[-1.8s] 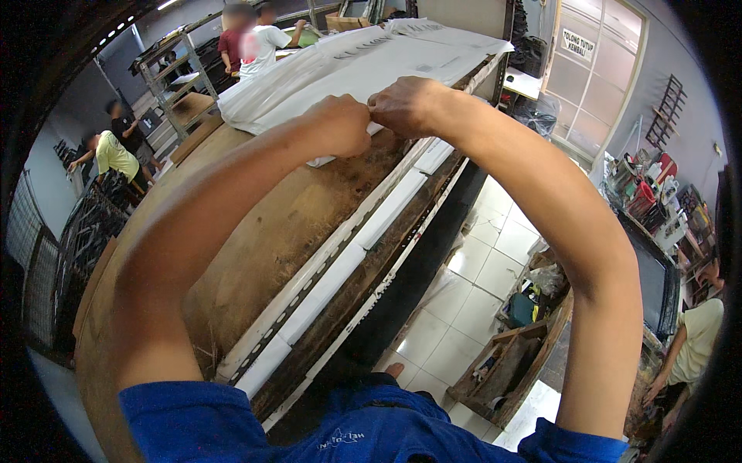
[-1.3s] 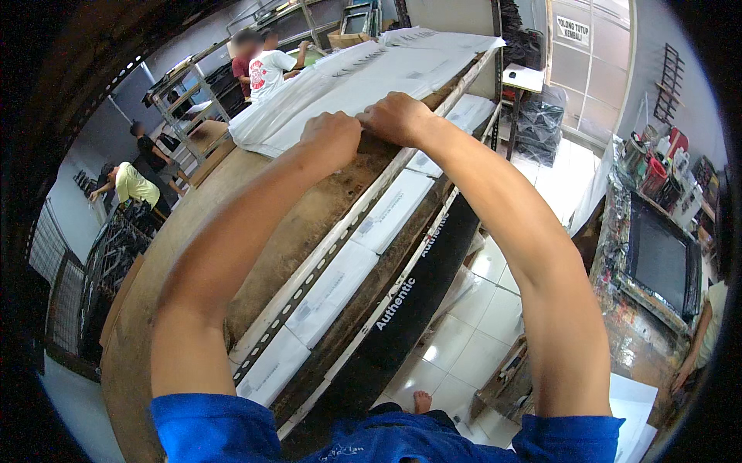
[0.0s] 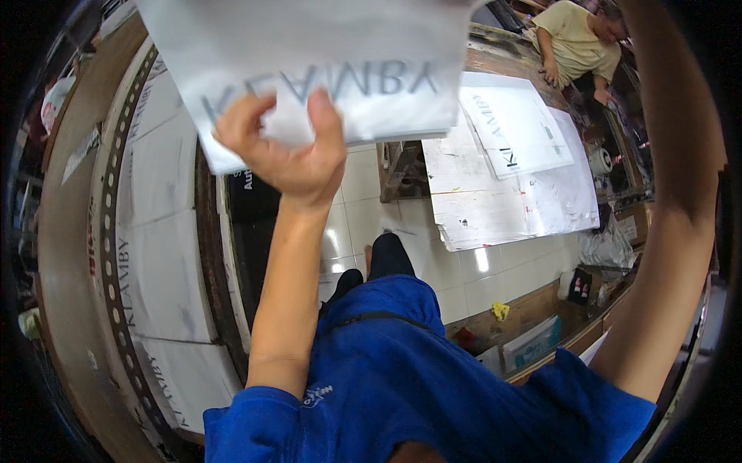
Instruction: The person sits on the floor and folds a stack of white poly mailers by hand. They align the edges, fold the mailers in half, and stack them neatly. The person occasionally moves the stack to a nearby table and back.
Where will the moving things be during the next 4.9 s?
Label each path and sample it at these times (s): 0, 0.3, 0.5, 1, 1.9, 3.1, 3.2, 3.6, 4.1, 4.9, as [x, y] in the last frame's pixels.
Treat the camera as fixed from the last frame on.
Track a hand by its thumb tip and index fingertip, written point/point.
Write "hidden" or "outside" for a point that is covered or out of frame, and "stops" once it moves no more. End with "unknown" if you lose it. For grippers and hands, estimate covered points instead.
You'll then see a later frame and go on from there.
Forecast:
stack of white KLAMBY poly mailers: [319, 58] [352, 102] [367, 122] [434, 235] [424, 264] [427, 257] [426, 264] [426, 264] [429, 271] hidden
left hand: [322, 95]/[263, 93] [276, 239]/[281, 220] [280, 250]/[292, 209] [412, 339]/[382, 307] [421, 292]/[403, 313] [433, 283]/[418, 294] [434, 283]/[420, 293] [436, 282]/[423, 290] [439, 276]/[425, 289] unknown

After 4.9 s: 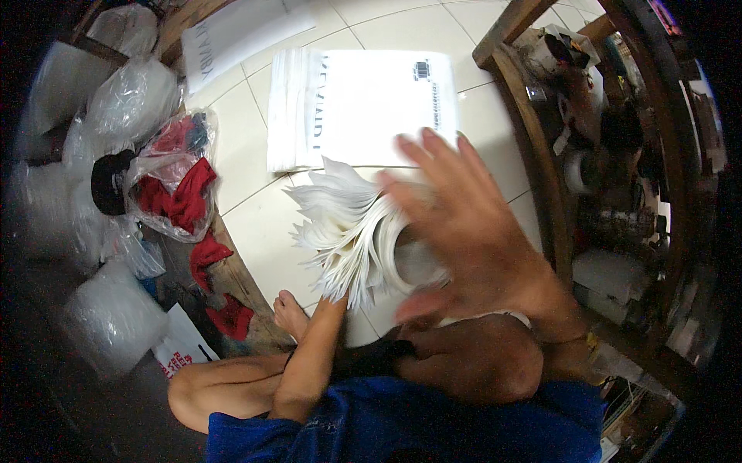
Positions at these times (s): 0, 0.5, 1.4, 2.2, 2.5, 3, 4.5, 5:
stack of white KLAMBY poly mailers: hidden hidden hidden hidden hidden hidden [384, 213] [400, 215]
right hand: [397, 313]/[393, 167] [352, 294]/[325, 183] [354, 289]/[323, 163] [342, 269]/[312, 146] [322, 275]/[290, 137] [406, 235]/[439, 110] [378, 243]/[376, 239] [474, 203]/[486, 189]

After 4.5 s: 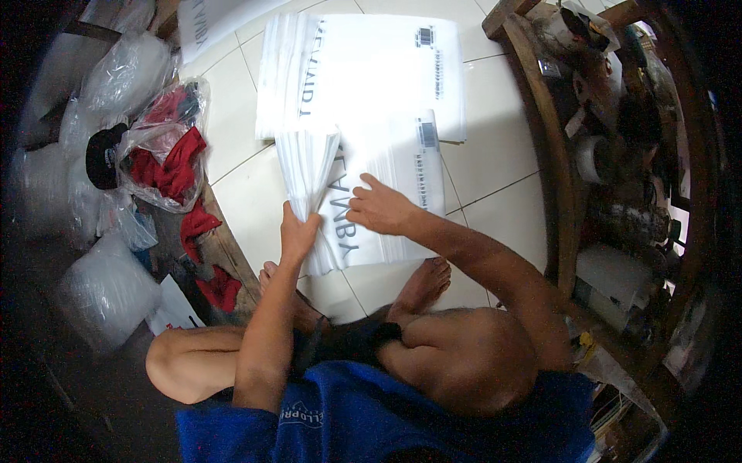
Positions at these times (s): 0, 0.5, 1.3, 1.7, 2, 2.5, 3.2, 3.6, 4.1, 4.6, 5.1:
stack of white KLAMBY poly mailers: [371, 185] [388, 187] [394, 185] [394, 187] [387, 190] stops
left hand: [313, 215]/[299, 203] [312, 216]/[298, 205] [331, 204]/[301, 177] [330, 202]/[306, 172] [318, 202]/[273, 176] [324, 206]/[287, 175] [316, 206]/[286, 173] stops
right hand: [364, 217]/[362, 213] [469, 177]/[483, 163] [477, 179]/[491, 164] [477, 180]/[491, 165] [469, 173]/[486, 156] [318, 193]/[327, 182] [323, 195]/[326, 182] [337, 189]/[339, 171] [328, 192]/[333, 185] [331, 192]/[334, 185] [320, 193]/[329, 180]

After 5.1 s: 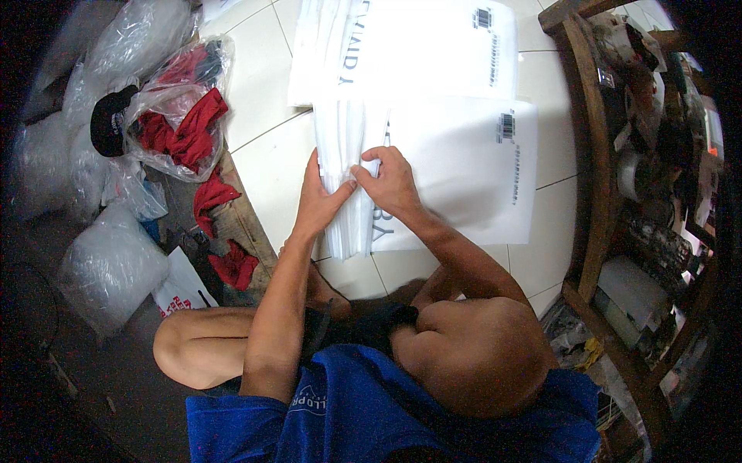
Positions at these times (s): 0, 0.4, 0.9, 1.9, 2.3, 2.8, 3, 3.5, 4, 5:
left hand: [354, 183]/[325, 146] [353, 184]/[325, 147] [351, 183]/[322, 148] [350, 185]/[326, 150] [352, 185]/[328, 149] [350, 184]/[322, 148] [347, 184]/[308, 152] [343, 189]/[311, 157] [341, 190]/[310, 155] [375, 197]/[365, 185]
right hand: [357, 169]/[368, 156] [373, 168]/[380, 155] [369, 171]/[373, 155] [356, 163]/[368, 151] [356, 163]/[370, 150] [378, 156]/[388, 147] [402, 151]/[415, 127] [361, 167]/[368, 151] [349, 179]/[362, 154] [375, 167]/[375, 166]

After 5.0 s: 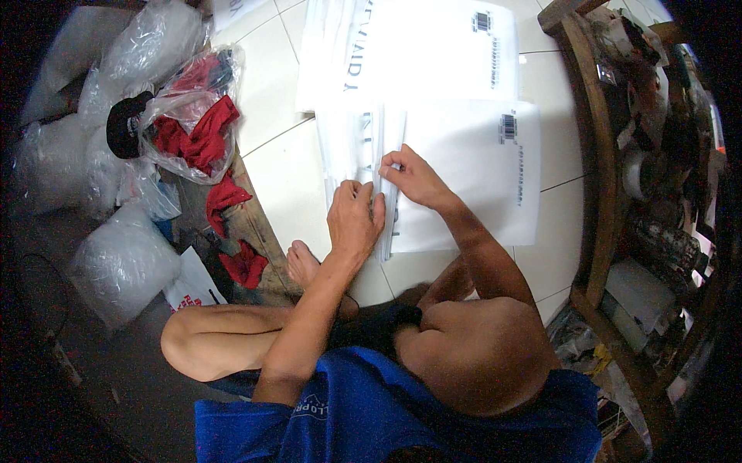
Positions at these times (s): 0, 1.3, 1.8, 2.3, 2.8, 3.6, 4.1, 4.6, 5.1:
stack of white KLAMBY poly mailers: [438, 171] [453, 173] [452, 174] [445, 174] [434, 176] [432, 175] [432, 174] [433, 174] [369, 163]
left hand: [380, 199]/[370, 188] [381, 197]/[375, 183] [348, 198]/[346, 177] [342, 202]/[350, 175] [342, 199]/[345, 180] [345, 200]/[347, 181] [345, 201]/[347, 181] [348, 200]/[348, 181] [415, 217]/[391, 169]
right hand: [381, 170]/[381, 170] [411, 163]/[417, 145] [409, 166]/[397, 161] [398, 167]/[387, 162] [359, 174]/[363, 164] [371, 175]/[375, 162] [364, 173]/[362, 165] [368, 173]/[378, 166] [408, 170]/[430, 126]

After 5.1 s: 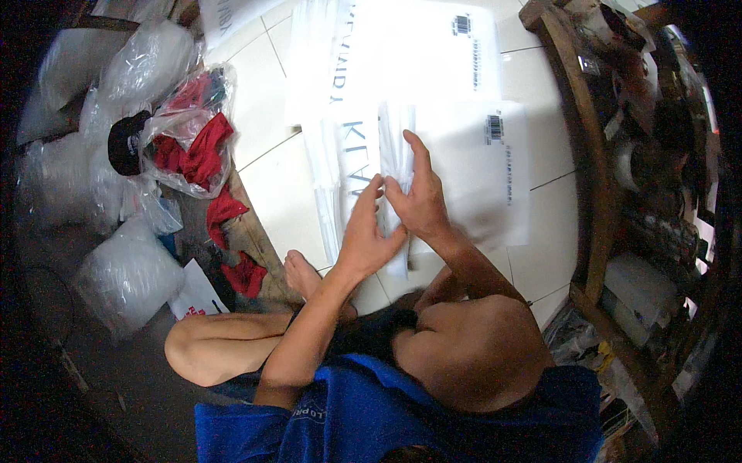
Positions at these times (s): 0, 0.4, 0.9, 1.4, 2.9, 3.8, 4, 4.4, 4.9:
thin bundle of white poly mailers: [446, 179] [437, 168] [393, 165] [327, 177] [475, 145] [437, 184] [426, 152] [420, 157] [428, 163]
left hand: [403, 222]/[377, 177] [401, 197]/[394, 177] [317, 154]/[335, 121] [206, 160]/[214, 127] [374, 146]/[355, 126] [394, 169]/[403, 169] [425, 168]/[423, 174] [414, 173]/[415, 183] [424, 169]/[419, 180]
right hand: [393, 177]/[412, 132] [389, 196]/[397, 156] [491, 139]/[480, 124] [438, 148]/[432, 139] [545, 195]/[546, 188] [481, 170]/[483, 153] [419, 183]/[432, 146] [418, 203]/[432, 165] [471, 176]/[475, 165]

